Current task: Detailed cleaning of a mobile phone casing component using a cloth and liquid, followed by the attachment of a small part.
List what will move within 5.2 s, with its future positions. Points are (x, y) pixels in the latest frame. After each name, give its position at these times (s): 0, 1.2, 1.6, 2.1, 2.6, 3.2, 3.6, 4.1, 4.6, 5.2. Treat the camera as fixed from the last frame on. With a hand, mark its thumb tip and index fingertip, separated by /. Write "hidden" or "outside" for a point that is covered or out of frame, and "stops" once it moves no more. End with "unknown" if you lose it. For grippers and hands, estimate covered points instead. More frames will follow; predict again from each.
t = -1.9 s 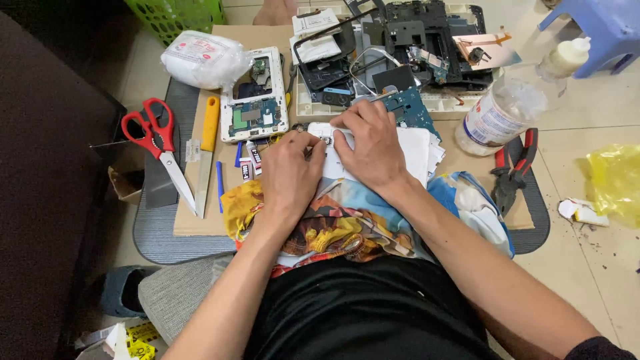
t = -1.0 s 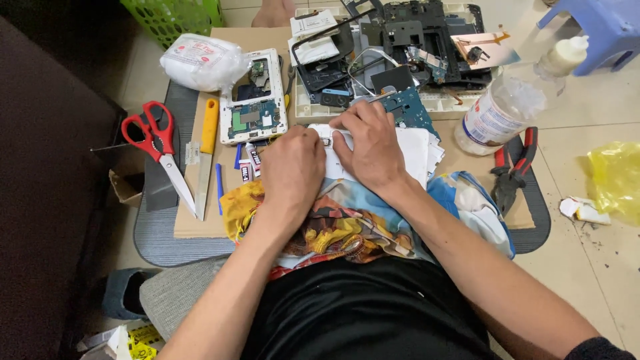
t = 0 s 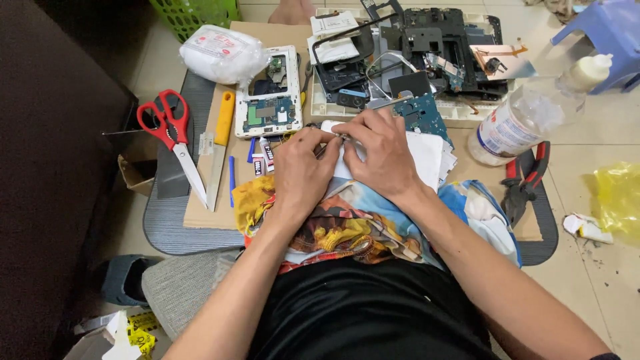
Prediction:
left hand: (337, 141)/(336, 143) (339, 136)/(339, 141) (333, 131)/(335, 135) (340, 136)/(337, 142) (336, 137)/(337, 146) (336, 135)/(336, 140) (338, 136)/(338, 143) (332, 143)/(328, 154) stops
right hand: (346, 144)/(334, 132) (346, 131)/(341, 127) (346, 127)/(343, 124) (346, 131)/(344, 127) (344, 135)/(343, 130) (347, 130)/(344, 126) (345, 132)/(342, 129) stops

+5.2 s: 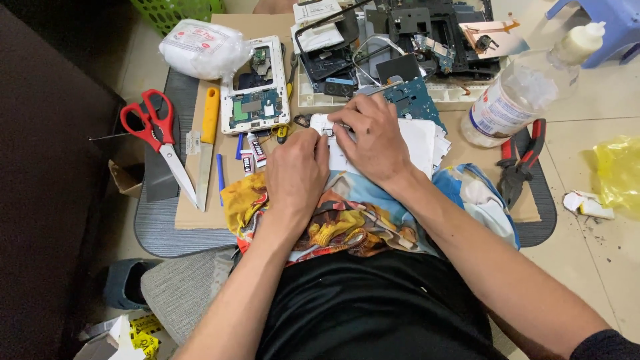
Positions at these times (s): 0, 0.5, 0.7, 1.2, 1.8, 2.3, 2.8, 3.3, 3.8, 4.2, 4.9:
left hand: (323, 137)/(316, 150) (322, 133)/(319, 150) (323, 134)/(318, 149) (322, 133)/(317, 148) (330, 137)/(319, 150) (329, 135)/(321, 148) (332, 137)/(323, 151) (330, 135)/(319, 147) (329, 133)/(319, 147) (320, 129)/(314, 140) (302, 118)/(297, 103)

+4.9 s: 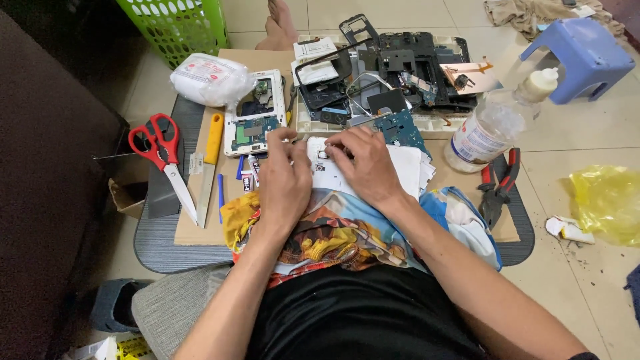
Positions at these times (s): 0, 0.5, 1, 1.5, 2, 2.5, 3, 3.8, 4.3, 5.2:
metal tweezers: (293, 143) (300, 148) (287, 151) (295, 148) (298, 147) (298, 145) (299, 147) (294, 147) (297, 151) (301, 155)
left hand: (300, 148)/(296, 134) (293, 152)/(295, 131) (308, 148)/(313, 145) (315, 150)/(316, 142) (315, 151)/(315, 141) (317, 152)/(314, 142) (315, 153)/(313, 145) (314, 151)/(311, 146) (311, 152)/(309, 149) (314, 156)/(313, 154)

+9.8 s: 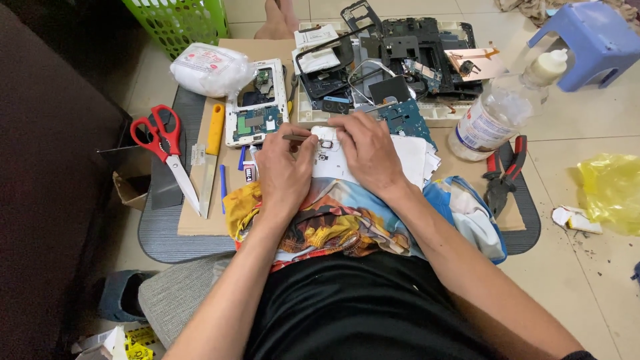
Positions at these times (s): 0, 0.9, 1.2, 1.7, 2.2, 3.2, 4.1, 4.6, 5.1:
metal tweezers: (299, 137) (313, 149) stops
left hand: (314, 140)/(312, 139) (323, 147)/(322, 150) stops
right hand: (339, 130)/(327, 126) (337, 134)/(331, 136) stops

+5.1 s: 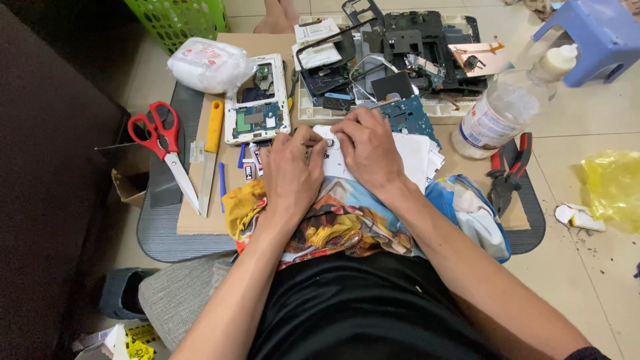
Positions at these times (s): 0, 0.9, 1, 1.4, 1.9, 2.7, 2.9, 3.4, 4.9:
metal tweezers: (310, 145) (309, 143) (310, 147) (310, 143) (296, 139) (299, 138) (301, 138) (302, 139) (315, 146)
right hand: (339, 133)/(332, 134) (338, 134)/(333, 136) (339, 134)/(332, 135) (339, 134)/(333, 135) (334, 139)/(326, 129) (329, 140)/(328, 137) (329, 141)/(329, 138) (329, 144)/(327, 140) (327, 148)/(327, 131)

